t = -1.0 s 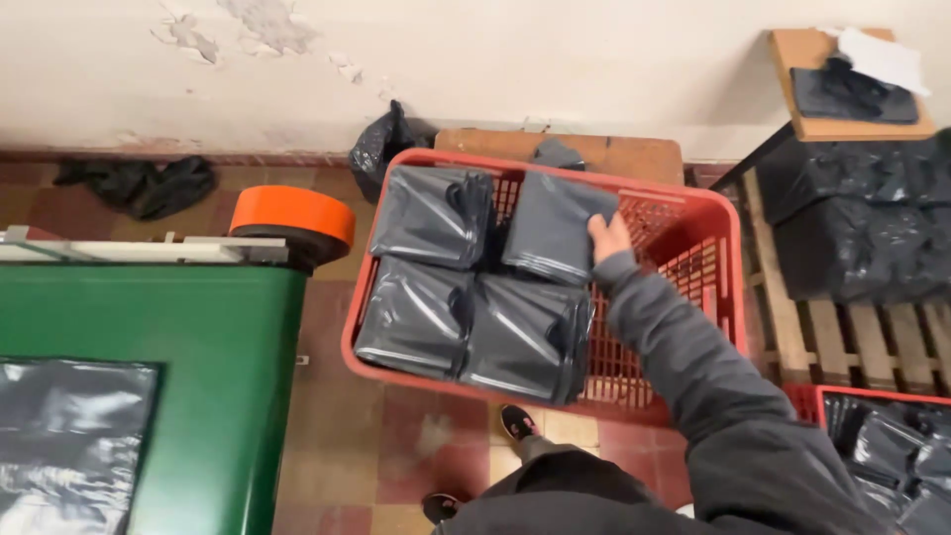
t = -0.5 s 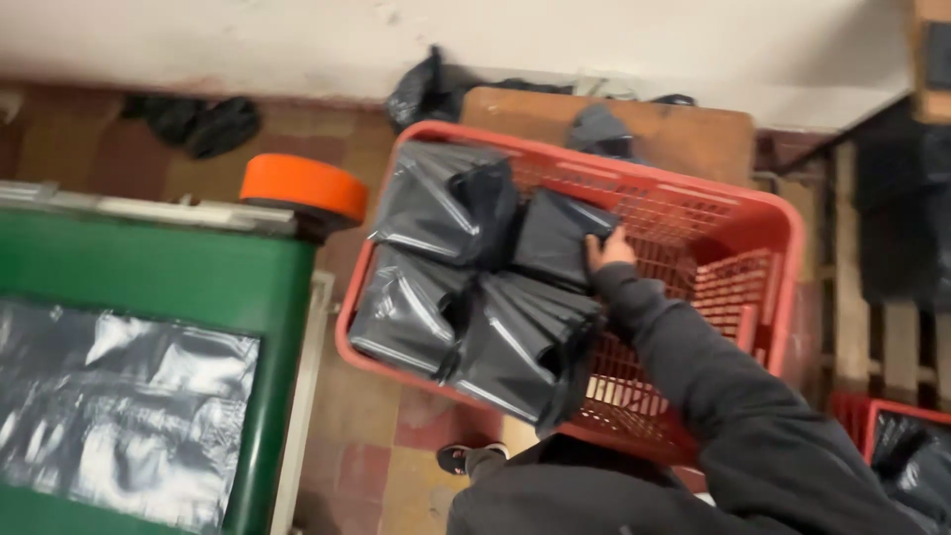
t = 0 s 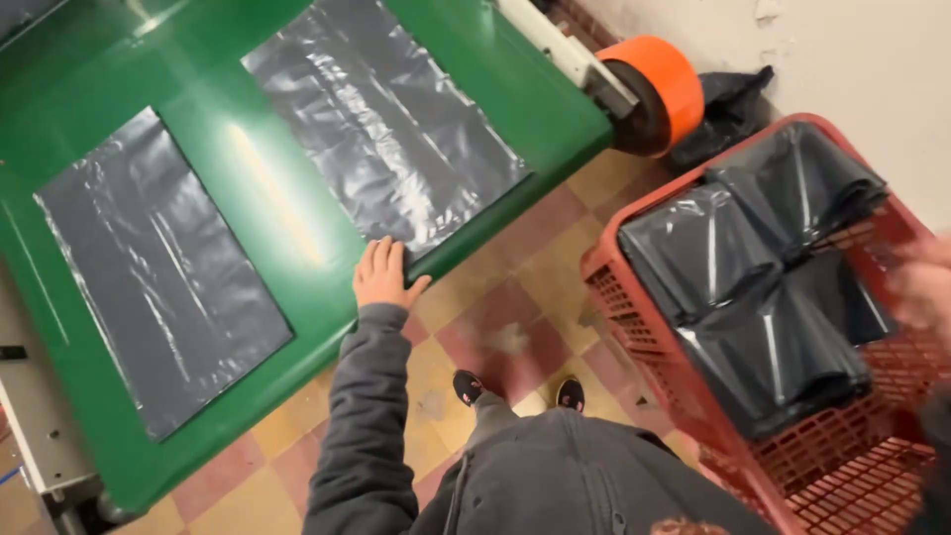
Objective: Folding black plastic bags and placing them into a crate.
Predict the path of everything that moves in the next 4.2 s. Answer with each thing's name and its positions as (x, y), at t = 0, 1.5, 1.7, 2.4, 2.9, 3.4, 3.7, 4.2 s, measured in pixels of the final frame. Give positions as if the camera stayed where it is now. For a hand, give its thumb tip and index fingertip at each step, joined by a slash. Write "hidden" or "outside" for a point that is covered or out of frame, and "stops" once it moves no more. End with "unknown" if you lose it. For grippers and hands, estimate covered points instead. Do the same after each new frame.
black plastic bag: (383, 126) (340, 182) (384, 197) (383, 185) (394, 195) (387, 189) (414, 198) (449, 215)
left hand: (424, 279)/(395, 243) (287, 247)/(278, 237) (265, 170)/(258, 169) (313, 188)/(341, 180) (287, 216)/(332, 208) (364, 267)/(350, 250) (404, 263)/(405, 260) (404, 206)/(394, 214)
right hand: (820, 258)/(813, 242) (472, 139)/(450, 128) (425, 105)/(425, 101) (388, 101)/(384, 75) (470, 183)/(456, 180) (456, 202)/(440, 186) (409, 269)/(389, 252) (485, 230)/(488, 232)

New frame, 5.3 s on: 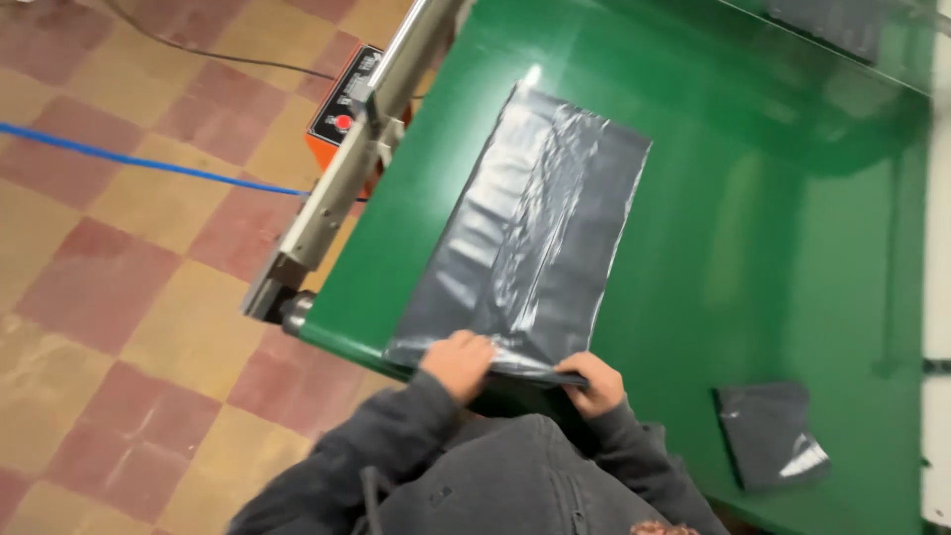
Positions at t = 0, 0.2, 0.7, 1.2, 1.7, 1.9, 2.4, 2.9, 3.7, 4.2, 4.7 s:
black plastic bag: (770, 434) (770, 434) (770, 434) (770, 434) (770, 434) (770, 434) (770, 434) (770, 434) (749, 457) (733, 488) outside
black plastic bag: (528, 238) (574, 236) (585, 233) (598, 225) (590, 239) (599, 238) (597, 284) (599, 281) (740, 444) (723, 469) outside
left hand: (484, 370)/(489, 357) (474, 322)/(478, 312) (557, 134)/(547, 125) (592, 143)/(573, 133) (524, 166)/(533, 171) (533, 252)/(544, 217) (599, 247)/(579, 267) (612, 256)/(613, 238) (758, 427)/(749, 406) (737, 502)/(747, 483) outside/(736, 534)
right hand: (567, 376)/(564, 364) (631, 369)/(633, 362) (677, 197)/(691, 184) (668, 181)/(682, 167) (658, 287)/(658, 273) (642, 293)/(646, 266) (606, 326)/(607, 312) (610, 321)/(612, 315) (747, 453)/(772, 464) (697, 460)/(695, 445) outside

